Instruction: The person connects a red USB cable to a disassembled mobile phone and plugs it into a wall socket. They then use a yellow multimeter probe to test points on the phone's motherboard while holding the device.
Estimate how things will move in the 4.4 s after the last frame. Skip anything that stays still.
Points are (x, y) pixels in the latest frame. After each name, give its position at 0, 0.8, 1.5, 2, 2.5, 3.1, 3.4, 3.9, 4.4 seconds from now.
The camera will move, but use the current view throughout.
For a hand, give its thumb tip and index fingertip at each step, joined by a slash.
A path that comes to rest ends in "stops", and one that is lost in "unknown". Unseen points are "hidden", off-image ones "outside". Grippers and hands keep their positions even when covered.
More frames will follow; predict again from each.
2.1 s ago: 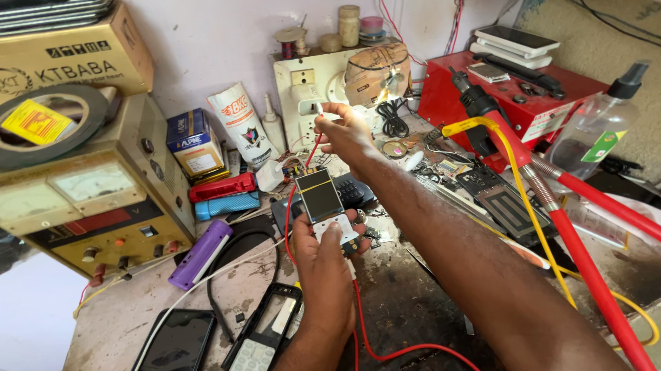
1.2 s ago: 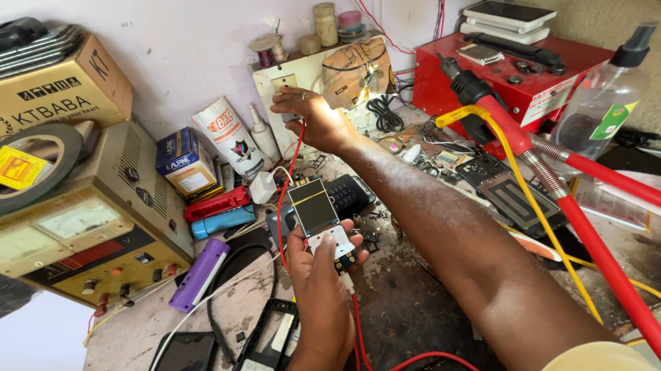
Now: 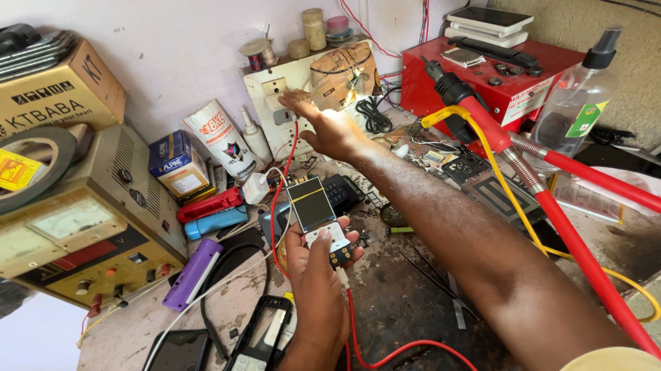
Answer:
disassembled phone board with screen: (317, 217) (323, 221) (326, 225) (363, 229) (375, 225) (357, 228) (355, 227) (355, 231) (353, 224)
red USB cable: (355, 340) (357, 349) (356, 351) outside outside (407, 354) (405, 350) (395, 339) (393, 339)
left hand: (323, 231)/(318, 216) (301, 229)/(328, 218) (310, 231)/(329, 221) (352, 239)/(349, 210) (379, 247)/(366, 217) (369, 246)/(355, 231) (380, 253)/(369, 229) (375, 242)/(367, 226) (382, 262)/(373, 213)
right hand: (305, 135)/(280, 94) (302, 123)/(273, 118) (294, 126)/(265, 125) (415, 179)/(394, 168) (403, 260)/(390, 246) (402, 277)/(401, 259) (406, 270)/(405, 261) (409, 271)/(414, 258) (415, 281)/(412, 261)

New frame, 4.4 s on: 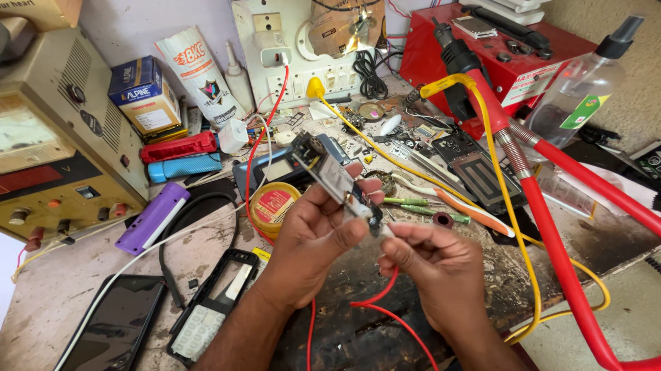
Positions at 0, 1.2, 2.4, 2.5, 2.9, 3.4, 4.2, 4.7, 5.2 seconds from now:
disassembled phone board with screen: (334, 180) (328, 200) (332, 194) (333, 194) (334, 200) (338, 203) (334, 231) (338, 206) (344, 210)
red USB cable: (359, 304) (412, 255) (309, 327) stops
left hand: (361, 224)/(358, 171) (368, 254)/(372, 180) (362, 239)/(369, 174) (365, 241)/(370, 175) (378, 251)/(372, 181) (386, 264)/(383, 192) (379, 283)/(386, 198) (378, 257)/(379, 177) (381, 266)/(384, 179)
right hand: (391, 248)/(391, 228) (392, 256)/(400, 230) (396, 253)/(400, 231) (397, 252)/(401, 230) (400, 250)/(404, 229) (397, 259)/(409, 234) (389, 267)/(408, 241) (391, 260)/(407, 237) (395, 260)/(408, 237)

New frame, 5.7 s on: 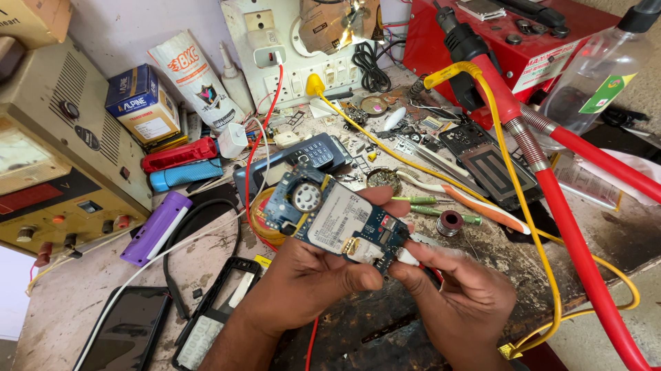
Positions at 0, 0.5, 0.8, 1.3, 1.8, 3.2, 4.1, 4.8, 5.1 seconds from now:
disassembled phone board with screen: (336, 217) (329, 213) (335, 200) (349, 192) (277, 161) (190, 155) (307, 171) (329, 178) (331, 181)
red USB cable: (313, 340) (315, 333) (315, 334) (316, 336) (371, 275) (299, 369) (336, 310) (329, 326) (325, 324)
white and yellow phone battery: (262, 264) (262, 264) (262, 264) (262, 264) hidden (261, 278) (381, 163) (404, 164) (401, 193)
left hand: (377, 281)/(380, 192) (369, 273)/(373, 199) (363, 249)/(364, 195) (366, 227)/(365, 208) (287, 181)/(294, 167) (238, 169)/(216, 150) (273, 181)/(325, 178) (307, 196)/(344, 183) (326, 204)/(347, 189)
right hand: (401, 271)/(415, 244) (398, 271)/(413, 243) (396, 256)/(399, 233) (390, 251)/(377, 260) (480, 236)/(477, 218) (255, 304)/(274, 275) (400, 160)/(384, 133) (434, 161)/(424, 143) (425, 176)/(420, 147)

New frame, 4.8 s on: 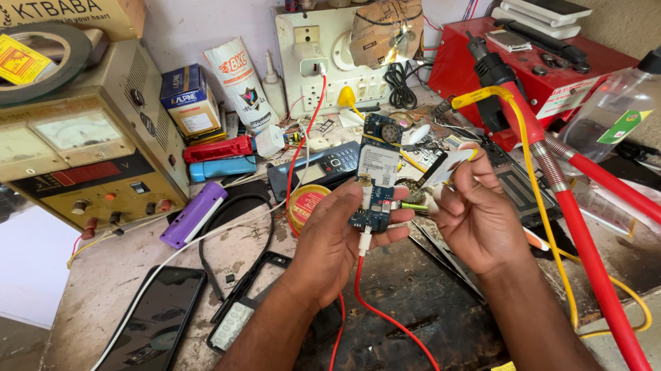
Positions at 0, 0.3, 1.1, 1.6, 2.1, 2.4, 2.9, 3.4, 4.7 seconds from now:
disassembled phone board with screen: (377, 173) (376, 177) (390, 194) (393, 196) (396, 195) (386, 191) (387, 191) (392, 188) (412, 185)
red USB cable: (367, 306) (361, 306) (364, 313) (366, 314) (369, 319) (370, 323) (371, 324) (375, 324) (368, 309)
white and yellow phone battery: (446, 168) (441, 193) (407, 196) (403, 197) (403, 197) (394, 188) (394, 186) (400, 188) (422, 188)
left hand: (357, 187)/(388, 180) (371, 197)/(388, 187) (365, 194)/(403, 205) (377, 199)/(405, 205) (383, 201)/(408, 202) (374, 194)/(397, 197) (366, 187)/(397, 196) (378, 197)/(401, 198) (413, 248)/(406, 181)
right hand: (472, 167)/(463, 151) (464, 180)/(459, 155) (411, 204)/(417, 165) (406, 205)/(410, 167) (405, 207)/(408, 168) (393, 221)/(397, 190) (396, 226)/(397, 193) (393, 234)/(401, 198) (409, 249)/(441, 164)

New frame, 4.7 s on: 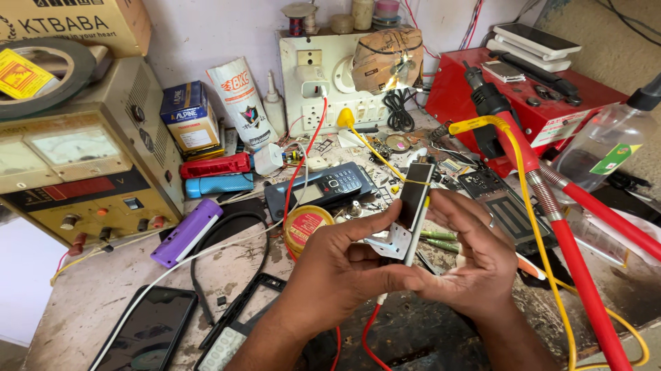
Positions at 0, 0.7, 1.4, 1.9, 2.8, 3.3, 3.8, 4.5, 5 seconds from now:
disassembled phone board with screen: (410, 213) (415, 215) (410, 220) (408, 222) (394, 205) (391, 208) (393, 208) (387, 209) (384, 208)
red USB cable: (365, 341) (358, 338) (354, 338) (353, 339) (352, 340) (359, 355) (357, 359) stops
left hand: (411, 279)/(403, 208) (419, 282)/(402, 202) (412, 286)/(399, 220) (409, 286)/(396, 224) (407, 264)/(390, 213) (407, 262)/(369, 205) (415, 267)/(367, 198) (401, 257)/(361, 201) (401, 255)/(359, 199)
right hand: (406, 278)/(438, 194) (411, 276)/(451, 199) (401, 278)/(444, 205) (402, 276)/(441, 207) (397, 262)/(427, 229) (401, 256)/(395, 231) (406, 258)/(398, 232) (395, 256)/(392, 233) (395, 256)/(391, 232)

